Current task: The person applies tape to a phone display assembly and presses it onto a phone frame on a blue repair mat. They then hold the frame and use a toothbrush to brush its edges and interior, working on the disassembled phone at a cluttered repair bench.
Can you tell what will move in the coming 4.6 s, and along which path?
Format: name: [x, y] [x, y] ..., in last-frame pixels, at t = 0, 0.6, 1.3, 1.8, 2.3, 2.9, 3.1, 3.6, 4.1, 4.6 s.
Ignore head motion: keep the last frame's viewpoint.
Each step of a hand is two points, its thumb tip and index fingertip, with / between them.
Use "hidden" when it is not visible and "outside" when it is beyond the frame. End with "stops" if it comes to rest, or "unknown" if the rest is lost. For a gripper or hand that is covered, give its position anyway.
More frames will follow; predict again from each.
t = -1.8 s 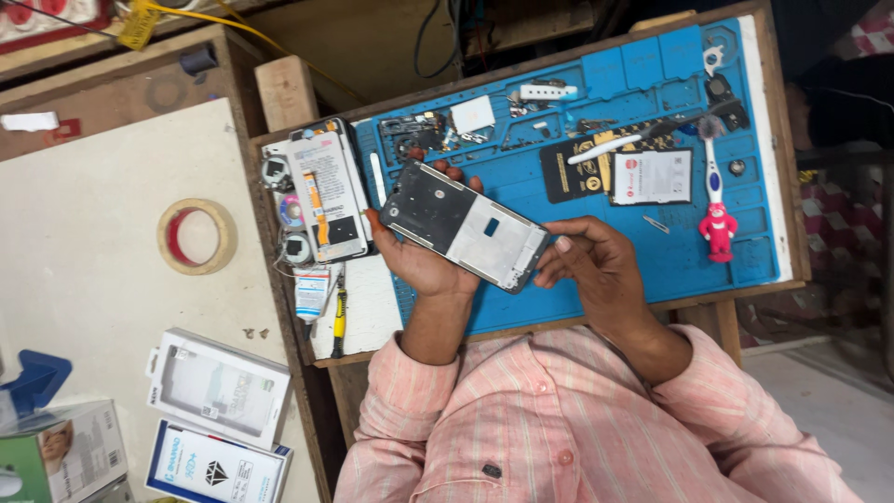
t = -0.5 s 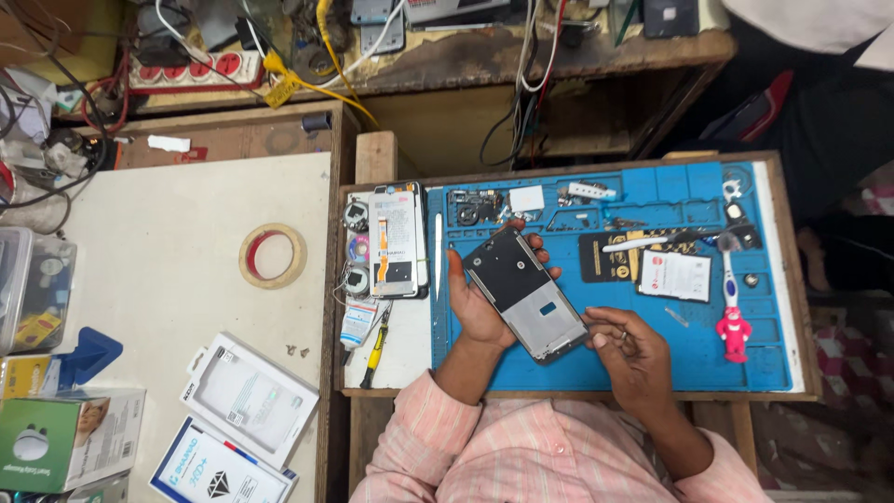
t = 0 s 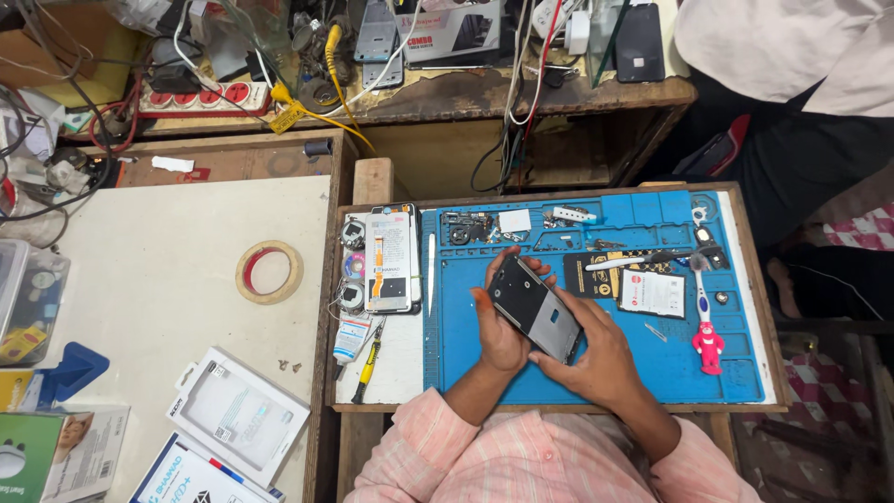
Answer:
left hand: [467, 289]/[517, 247] [495, 304]/[498, 278] [491, 298]/[487, 287] [491, 299]/[489, 293] [493, 302]/[485, 273] [489, 299]/[473, 270] [489, 300]/[475, 273] [498, 304]/[479, 266] [500, 304]/[479, 268] [491, 300]/[479, 270]
right hand: [534, 359]/[557, 286] [546, 353]/[555, 291] [540, 354]/[554, 294] [542, 357]/[552, 297] [541, 350]/[551, 290] [546, 341]/[565, 279] stops

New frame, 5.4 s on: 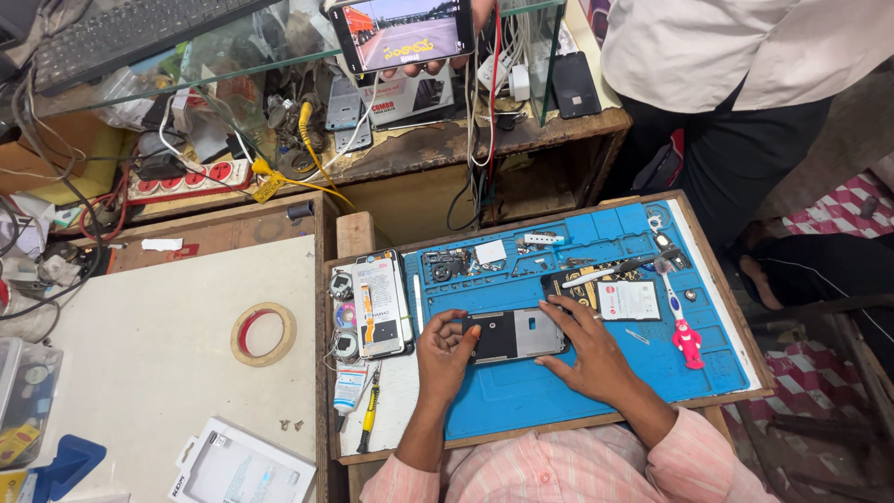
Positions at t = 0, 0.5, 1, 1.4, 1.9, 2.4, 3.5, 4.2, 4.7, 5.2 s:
black and silver phone display assembly: [514, 335] [515, 334] [514, 335] [513, 335] [513, 337] [514, 333] [510, 332] [487, 328] [482, 327] [508, 333]
left hand: [478, 329]/[467, 314] [478, 329]/[470, 322] [477, 329]/[468, 323] [475, 327]/[468, 325] [473, 326]/[466, 324] [474, 322]/[467, 319] [469, 322]/[463, 318] [456, 300]/[444, 292] [443, 297]/[431, 290] [468, 324]/[459, 317]
right hand: [540, 363]/[543, 303] [540, 362]/[544, 303] [540, 364]/[542, 305] [540, 364]/[542, 305] [540, 366]/[542, 306] outside/[566, 446] [715, 420]/[686, 314] outside/[647, 472] unknown

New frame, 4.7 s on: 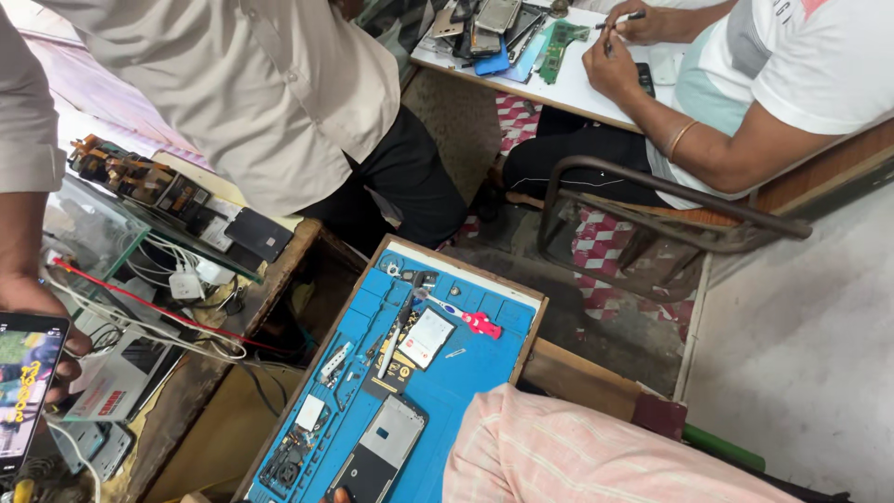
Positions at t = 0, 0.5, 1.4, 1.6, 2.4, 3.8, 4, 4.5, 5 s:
black and silver phone display assembly: [380, 454] [396, 439] [393, 437] [391, 436] [394, 438] stops
left hand: [324, 475]/[310, 479] [360, 472]/[350, 474] [365, 465]/[358, 468] stops

